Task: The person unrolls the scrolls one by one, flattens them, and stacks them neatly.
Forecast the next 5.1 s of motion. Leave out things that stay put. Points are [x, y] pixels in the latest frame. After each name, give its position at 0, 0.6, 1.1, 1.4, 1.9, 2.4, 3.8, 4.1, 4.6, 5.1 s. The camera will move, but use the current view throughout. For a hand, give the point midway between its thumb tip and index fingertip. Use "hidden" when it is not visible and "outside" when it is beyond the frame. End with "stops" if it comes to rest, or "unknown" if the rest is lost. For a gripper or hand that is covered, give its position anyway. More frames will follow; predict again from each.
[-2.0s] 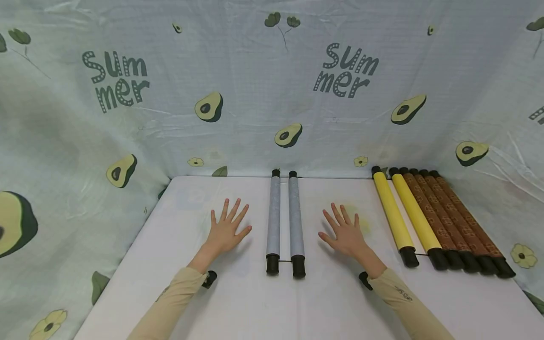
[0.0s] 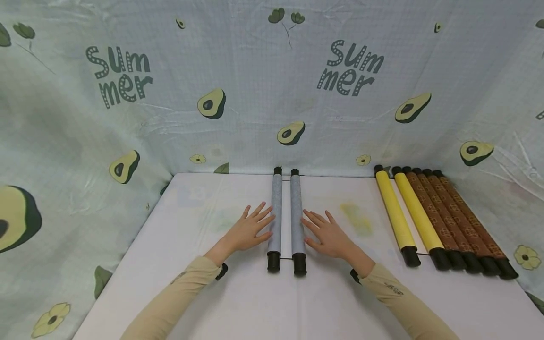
left hand: [271, 224] [277, 230] [279, 234] [280, 237] [279, 239] [278, 239] [275, 242] [274, 241] stops
right hand: [299, 228] [292, 234] [291, 237] unknown

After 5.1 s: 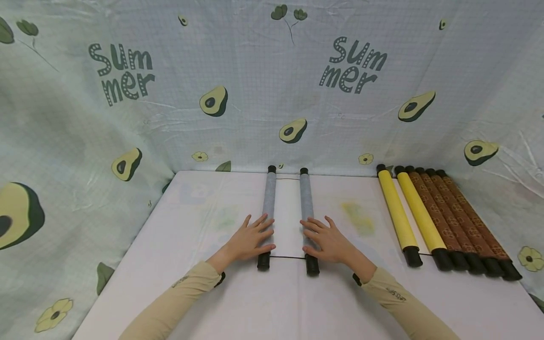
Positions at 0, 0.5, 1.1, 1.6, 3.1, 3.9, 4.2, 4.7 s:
left hand: [271, 239] [272, 240] [264, 242] [261, 241] [252, 246] [246, 249] [244, 250] [240, 252]
right hand: [300, 242] [306, 241] [310, 246] [314, 246] [318, 250] [326, 254] [329, 253] [332, 253]

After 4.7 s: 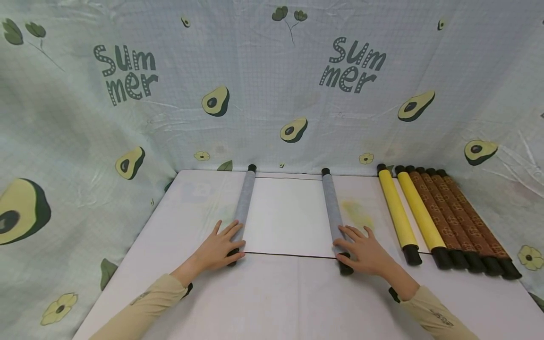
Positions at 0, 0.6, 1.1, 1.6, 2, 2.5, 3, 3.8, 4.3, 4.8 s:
left hand: [241, 249] [238, 249] [234, 248] [229, 246] [225, 247] [221, 248] [217, 243] [207, 245] [204, 243] [204, 243]
right hand: [332, 250] [336, 252] [338, 253] [343, 253] [345, 255] [349, 256] [352, 255] [360, 258] [365, 259] [370, 260]

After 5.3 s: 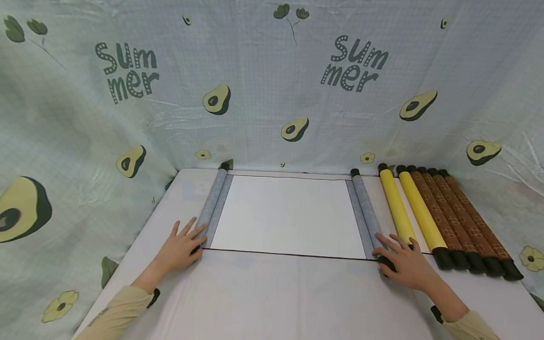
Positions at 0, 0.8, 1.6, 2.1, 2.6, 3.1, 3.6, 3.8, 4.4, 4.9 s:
left hand: [201, 242] [201, 241] [209, 240] [217, 242] [230, 246] [245, 251] [260, 257] stops
right hand: [372, 259] [372, 257] [377, 246] [386, 242] [400, 243] [410, 243] [409, 240] [410, 237] [412, 233] [410, 238]

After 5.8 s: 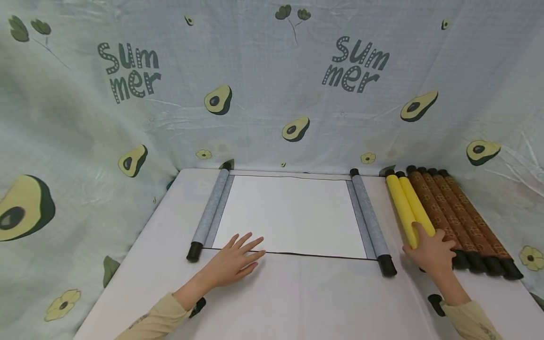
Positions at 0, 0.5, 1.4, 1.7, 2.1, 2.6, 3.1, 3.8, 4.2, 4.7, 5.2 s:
yellow scroll with black ends: [412, 213] [408, 210] [365, 207] [349, 209] [329, 214] [313, 219] [302, 223] [301, 225] stops
right hand: [407, 234] [403, 233] [369, 233] [356, 235] [338, 239] [321, 245] [312, 248] [310, 257] [308, 259] [303, 262] [308, 234]

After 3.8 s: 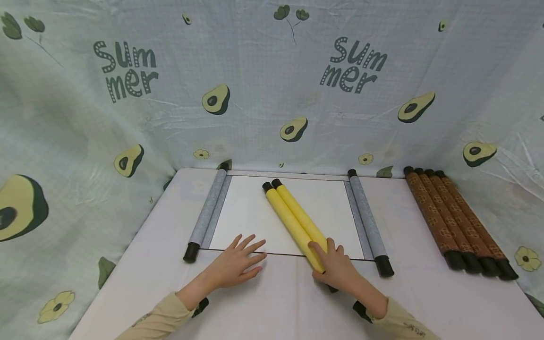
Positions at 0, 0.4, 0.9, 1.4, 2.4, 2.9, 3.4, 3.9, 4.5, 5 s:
left hand: [260, 262] [263, 258] [269, 245] [271, 235] [263, 223] [267, 221] [268, 218] [269, 215] [276, 209] [277, 207]
right hand: [308, 257] [306, 260] [301, 263] [305, 234] [311, 204] [311, 206] [308, 212] [306, 213] [305, 210] [299, 210]

